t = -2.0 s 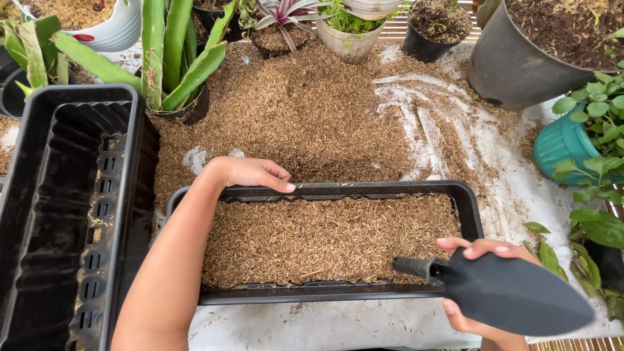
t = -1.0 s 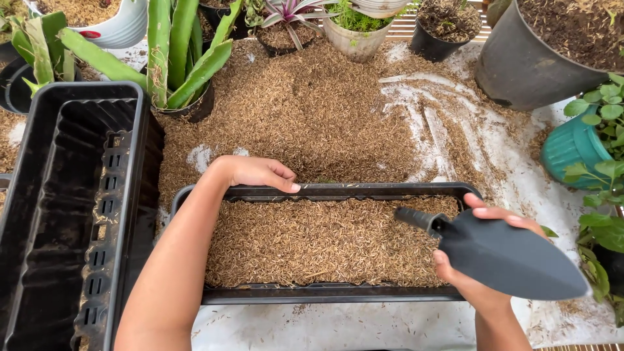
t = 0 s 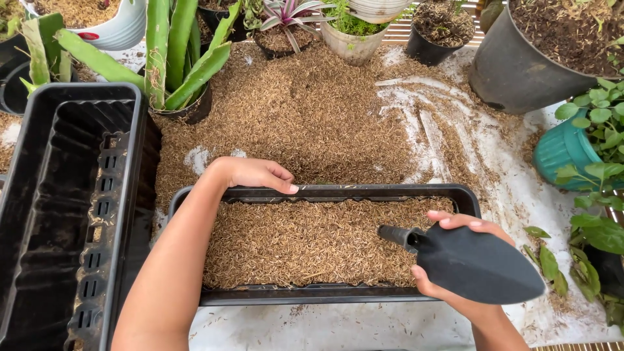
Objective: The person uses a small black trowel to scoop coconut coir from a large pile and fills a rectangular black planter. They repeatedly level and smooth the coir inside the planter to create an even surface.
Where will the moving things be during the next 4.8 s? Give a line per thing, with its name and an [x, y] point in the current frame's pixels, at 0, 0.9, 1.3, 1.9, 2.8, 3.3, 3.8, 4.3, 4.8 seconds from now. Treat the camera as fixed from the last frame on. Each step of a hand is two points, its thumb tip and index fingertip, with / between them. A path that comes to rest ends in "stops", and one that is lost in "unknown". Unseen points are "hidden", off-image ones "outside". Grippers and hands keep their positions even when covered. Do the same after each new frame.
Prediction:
small black garden trowel: [461, 259] [450, 286] [440, 279] [431, 246] [418, 252] [417, 262] [380, 240] [388, 198] [388, 218]
left hand: [297, 189]/[287, 199] [296, 188]/[297, 184] [295, 189]/[297, 186] [297, 188]/[293, 198] [297, 189]/[298, 187] [297, 188]/[297, 187] [297, 189]/[290, 200] [301, 191]/[283, 194] [298, 188]/[281, 191]
right hand: [418, 264]/[468, 224] [415, 303]/[446, 249] [402, 289]/[439, 242] [398, 264]/[433, 214] [384, 275]/[416, 221] [386, 288]/[406, 227] [364, 274]/[362, 208] [355, 231]/[378, 173] [359, 252]/[375, 190]

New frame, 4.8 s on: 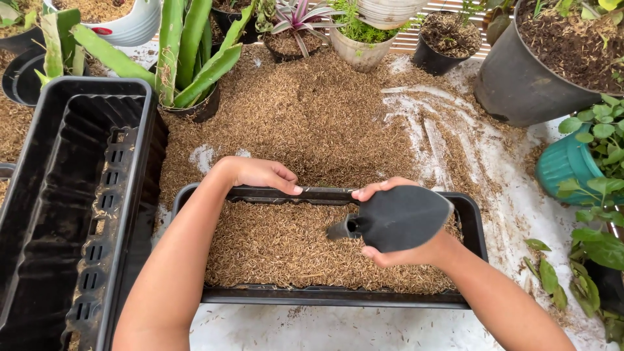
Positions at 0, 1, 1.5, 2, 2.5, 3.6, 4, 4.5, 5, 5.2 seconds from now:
small black garden trowel: [390, 220] [374, 231] [368, 233] [366, 243] [357, 256] [318, 221] [317, 224] [315, 231] [306, 252] [303, 265]
right hand: [360, 253]/[378, 193] [344, 255]/[368, 202] [340, 257]/[362, 204] [347, 273]/[352, 213] [340, 285]/[345, 227] [298, 243]/[306, 186] [296, 251]/[305, 197] [296, 263]/[303, 204] [293, 288]/[288, 224] [293, 301]/[282, 237]

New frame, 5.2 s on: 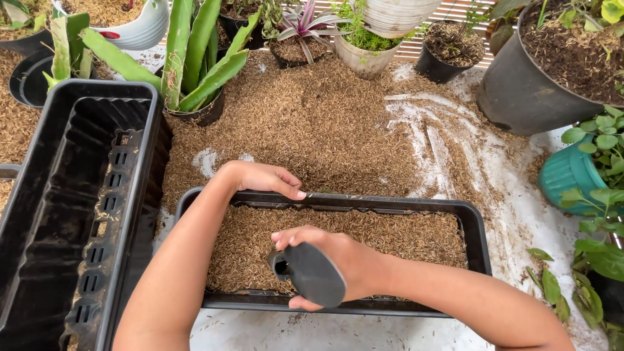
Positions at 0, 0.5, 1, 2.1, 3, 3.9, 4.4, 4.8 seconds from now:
small black garden trowel: [307, 272] [312, 283] [318, 286] [326, 251] [345, 219] [335, 229] [322, 251] [320, 254]
left hand: [306, 197]/[283, 193] [305, 197]/[282, 194] [306, 196]/[284, 196] [306, 196]/[286, 199] [309, 198]/[293, 201] [306, 195]/[291, 198] [304, 196]/[290, 204] [304, 196]/[302, 204]
right hand: [297, 309]/[286, 243] [302, 322]/[290, 256] [310, 325]/[294, 257] [313, 285]/[308, 221] [328, 251]/[341, 195] [324, 255]/[328, 203] [301, 283]/[306, 220] [304, 292]/[302, 225]

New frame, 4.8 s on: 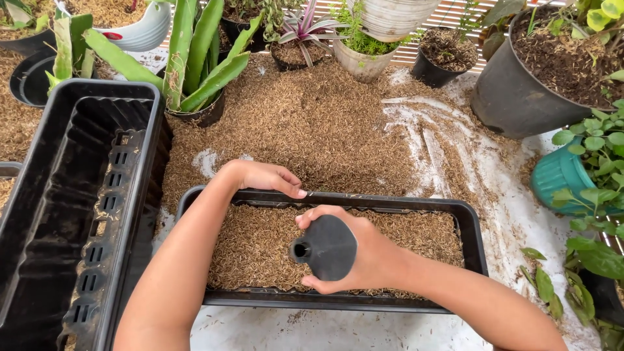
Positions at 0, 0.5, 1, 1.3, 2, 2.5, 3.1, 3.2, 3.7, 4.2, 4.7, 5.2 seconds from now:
small black garden trowel: [323, 248] [374, 257] [369, 252] [384, 246] [428, 146] [348, 135] [376, 133] [381, 143] [328, 228] [320, 271] [263, 236] [254, 232]
left hand: [305, 194]/[302, 202] [305, 194]/[305, 198] [305, 194]/[301, 204] [305, 195]/[306, 193] [308, 195]/[289, 200] [312, 198]/[302, 203] [299, 190]/[287, 197] [292, 189]/[288, 193] [278, 193]/[282, 196] [279, 193]/[282, 194] [285, 192]/[290, 189] [285, 192]/[289, 190]
right hand: [307, 285]/[305, 220] [377, 290]/[366, 229] [402, 270]/[410, 251] [420, 264]/[426, 253] [453, 162]/[449, 150] [347, 145]/[355, 137] [382, 150]/[390, 145] [394, 159]/[396, 153] [337, 244]/[350, 222] [358, 285]/[333, 269] [286, 248]/[274, 240] [275, 245]/[264, 237]

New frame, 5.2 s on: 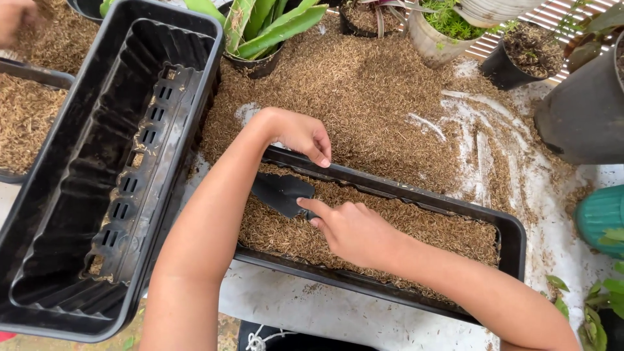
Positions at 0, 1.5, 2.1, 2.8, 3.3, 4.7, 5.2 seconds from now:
small black garden trowel: [297, 200] [450, 184] [390, 130] [419, 127] [401, 207] [339, 221] [318, 222]
right hand: [317, 218]/[305, 206] [477, 198]/[462, 189] [393, 143]/[404, 135] [425, 143]/[429, 139] [421, 221]/[417, 215] [363, 244]/[345, 225] [348, 242]/[327, 225]

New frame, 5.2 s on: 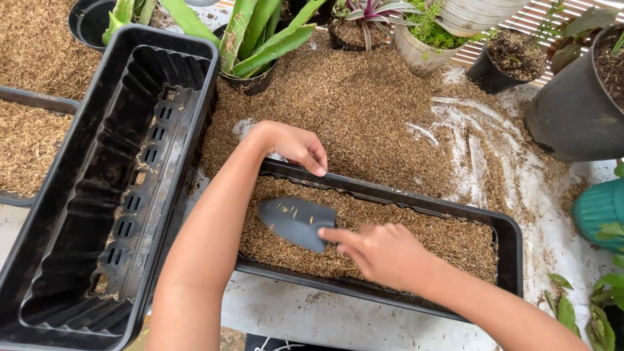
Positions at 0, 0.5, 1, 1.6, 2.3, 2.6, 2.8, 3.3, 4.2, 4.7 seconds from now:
small black garden trowel: [315, 228] [295, 219] [334, 236] [389, 243] [367, 223] [379, 247] [378, 266] [416, 283] [418, 139] [394, 123]
right hand: [345, 247]/[323, 231] [320, 232]/[308, 222] [359, 258]/[342, 240] [414, 266]/[393, 247] [395, 246]/[373, 227] [412, 265]/[389, 251] [416, 282]/[387, 268] [450, 304]/[428, 294] [423, 153]/[431, 152] [388, 128]/[399, 132]

